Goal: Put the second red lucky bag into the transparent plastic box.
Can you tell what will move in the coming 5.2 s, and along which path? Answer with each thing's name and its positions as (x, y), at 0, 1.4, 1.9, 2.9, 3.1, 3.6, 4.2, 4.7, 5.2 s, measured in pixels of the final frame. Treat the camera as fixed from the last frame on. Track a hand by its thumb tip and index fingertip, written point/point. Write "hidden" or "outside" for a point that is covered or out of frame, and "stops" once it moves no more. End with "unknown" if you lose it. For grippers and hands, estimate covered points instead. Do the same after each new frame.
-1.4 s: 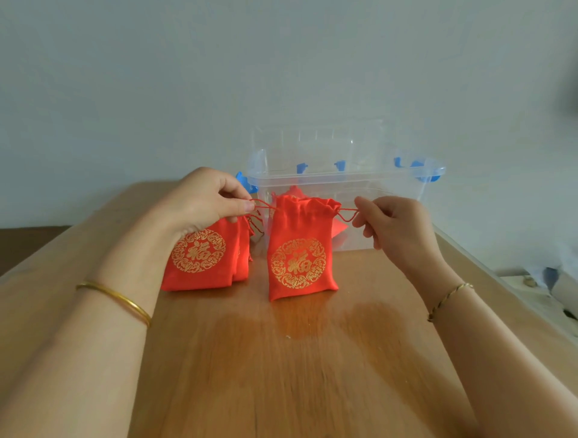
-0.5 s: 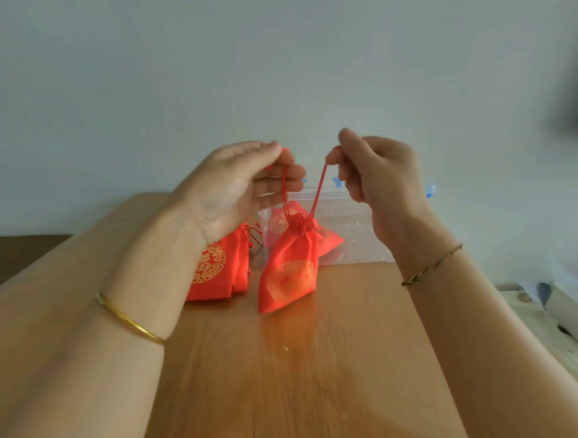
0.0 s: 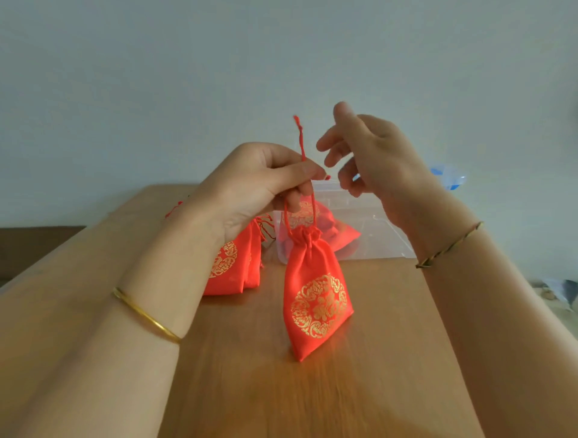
red drawstring lucky bag: (315, 296) (301, 266) (323, 251) (322, 269) (320, 266) (321, 271) (321, 258) (312, 249) (309, 180)
left hand: (317, 169)/(325, 177) (295, 165)/(312, 167) (257, 162)/(256, 168) (328, 186)/(329, 195) (321, 186)/(320, 195) (306, 171)/(303, 161) (330, 196)/(326, 194) (300, 189)/(302, 199) (249, 167)/(254, 170)
right hand: (334, 109)/(316, 150) (354, 170)/(351, 194) (365, 186)/(370, 204) (341, 198)/(339, 192) (314, 212)/(325, 201) (322, 200)/(330, 212) (329, 197)/(337, 209) (310, 228)/(323, 221) (326, 168)/(332, 166)

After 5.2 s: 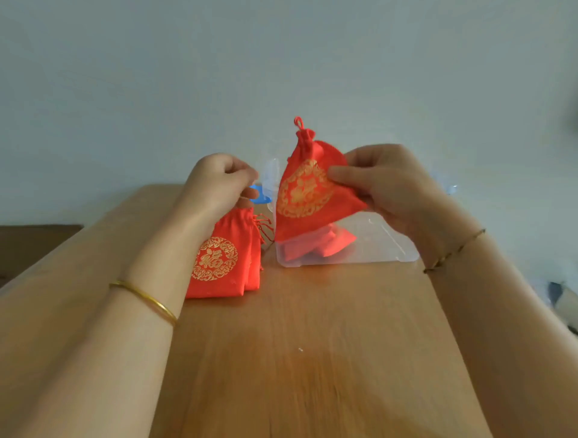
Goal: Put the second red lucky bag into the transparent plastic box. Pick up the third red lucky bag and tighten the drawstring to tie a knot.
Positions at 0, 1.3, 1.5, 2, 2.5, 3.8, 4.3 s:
red drawstring lucky bag: (310, 187) (295, 216) stops
red drawstring lucky bag: (219, 256) (219, 256) (213, 268) (328, 259) (349, 267) (329, 258) (327, 287)
left hand: (252, 173)/(256, 176) (246, 223)/(241, 219) (250, 224)/(246, 225) (291, 221)/(298, 203) (295, 218)/(304, 218) (270, 165)/(273, 175) (334, 193)/(333, 196)
right hand: (327, 176)/(332, 175) (289, 217)/(281, 229) (279, 233)/(273, 233) (339, 210)/(332, 217) (364, 220)/(360, 214) (411, 184)/(397, 198) (327, 139)/(316, 165)

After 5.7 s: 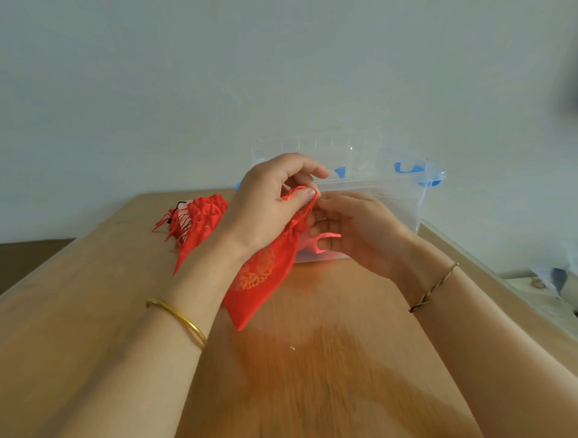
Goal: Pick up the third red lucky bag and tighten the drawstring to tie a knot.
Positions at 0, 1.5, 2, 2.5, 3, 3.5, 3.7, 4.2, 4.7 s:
red drawstring lucky bag: (260, 266) (289, 250) (293, 256) (287, 259) (308, 273) (307, 258) (308, 255) (310, 256) (297, 143)
left hand: (310, 190)/(327, 174) (315, 205)/(319, 208) (317, 198)/(322, 208) (303, 199)/(301, 205) (327, 207)/(325, 200) (325, 203)/(325, 198) (322, 200)/(320, 199) (287, 195)/(289, 207) (227, 163)/(233, 161)
right hand: (312, 201)/(298, 210) (338, 179)/(334, 198) (333, 207)/(320, 200) (302, 221)/(300, 214) (320, 210)/(334, 222) (323, 208)/(337, 211) (322, 207)/(326, 212) (313, 216)/(313, 219) (316, 136)/(316, 134)

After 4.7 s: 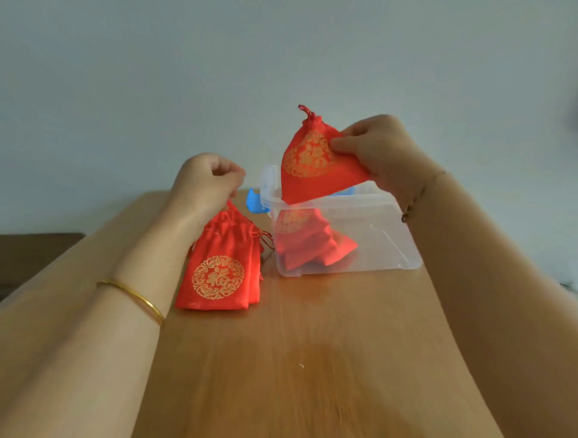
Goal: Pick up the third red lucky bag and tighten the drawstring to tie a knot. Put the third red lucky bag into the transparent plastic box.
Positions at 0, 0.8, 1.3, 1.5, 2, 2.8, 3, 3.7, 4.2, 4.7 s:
red drawstring lucky bag: (313, 160) (305, 220) stops
red drawstring lucky bag: (220, 266) (218, 268) (306, 289) (317, 282) (318, 290) (289, 291) (285, 294) (322, 291) (310, 299) (312, 284)
left hand: (240, 173)/(247, 173) (233, 228)/(229, 225) (298, 231)/(298, 218) (296, 240)/(290, 252) (288, 229)/(291, 238) (298, 167)/(312, 194) (325, 207)/(322, 209) (309, 194)/(322, 193) (324, 210)/(345, 190) (323, 199)/(333, 171)
right hand: (331, 150)/(331, 148) (314, 147)/(302, 152) (323, 241)/(334, 254) (342, 249)/(345, 256) (367, 247)/(376, 261) (367, 173)/(366, 198) (322, 150)/(322, 177) (328, 198)/(336, 222) (328, 215)/(316, 224) (346, 204)/(348, 221)

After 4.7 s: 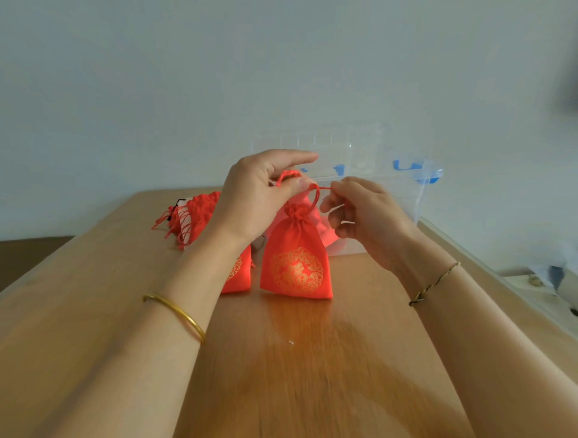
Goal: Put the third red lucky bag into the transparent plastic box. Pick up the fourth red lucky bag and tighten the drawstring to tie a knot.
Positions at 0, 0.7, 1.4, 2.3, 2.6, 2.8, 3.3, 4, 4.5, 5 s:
red drawstring lucky bag: (297, 259) (309, 241) (328, 258) (304, 277) (317, 256) (319, 252) (307, 255) (302, 146) (289, 194) (289, 194)
red drawstring lucky bag: (236, 264) (236, 264) (236, 264) (236, 264) (236, 264) (236, 264) (236, 264) (236, 264) (236, 264) (207, 247)
left hand: (307, 180)/(316, 151) (261, 137)/(267, 174) (317, 193)/(322, 202) (299, 176)/(295, 164) (317, 197)/(316, 189) (313, 197)/(314, 190) (291, 185)/(290, 195) (237, 153)/(242, 148) (224, 167)/(232, 159) (220, 218)/(219, 206)
right hand: (331, 184)/(332, 200) (354, 175)/(362, 192) (328, 186)/(320, 193) (311, 201)/(314, 211) (314, 197)/(322, 209) (312, 198)/(324, 209) (323, 202)/(321, 213) (310, 140)/(316, 141) (288, 161)/(291, 165) (285, 158)/(281, 167)

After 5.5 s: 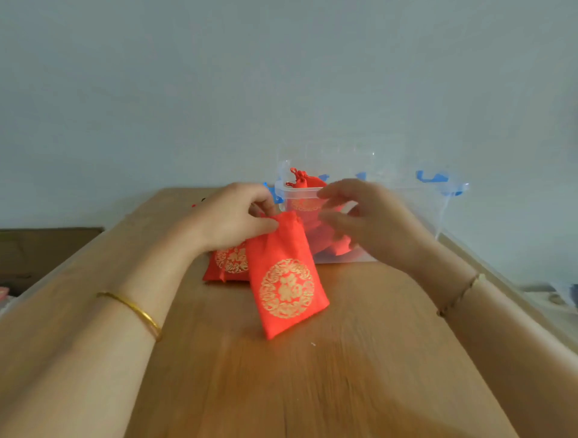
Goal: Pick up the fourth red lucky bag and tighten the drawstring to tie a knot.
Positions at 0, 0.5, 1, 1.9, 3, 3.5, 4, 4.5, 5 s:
red drawstring lucky bag: (284, 275) (352, 286) (334, 300) (358, 288) (341, 269) (347, 241) (344, 273) (346, 253) (324, 238)
left hand: (277, 223)/(276, 218) (318, 244)/(318, 238) (306, 252)/(309, 253) (259, 229)/(265, 251) (343, 178)/(350, 185) (333, 175)/(341, 171) (337, 176)/(355, 150) (329, 172)/(336, 164) (283, 160)/(291, 176)
right hand: (319, 212)/(313, 199) (356, 241)/(366, 246) (356, 251)/(359, 259) (412, 239)/(409, 245) (352, 156)/(342, 186) (349, 209)/(349, 228) (337, 189)/(327, 196) (349, 169)/(354, 184) (380, 199)/(384, 214)

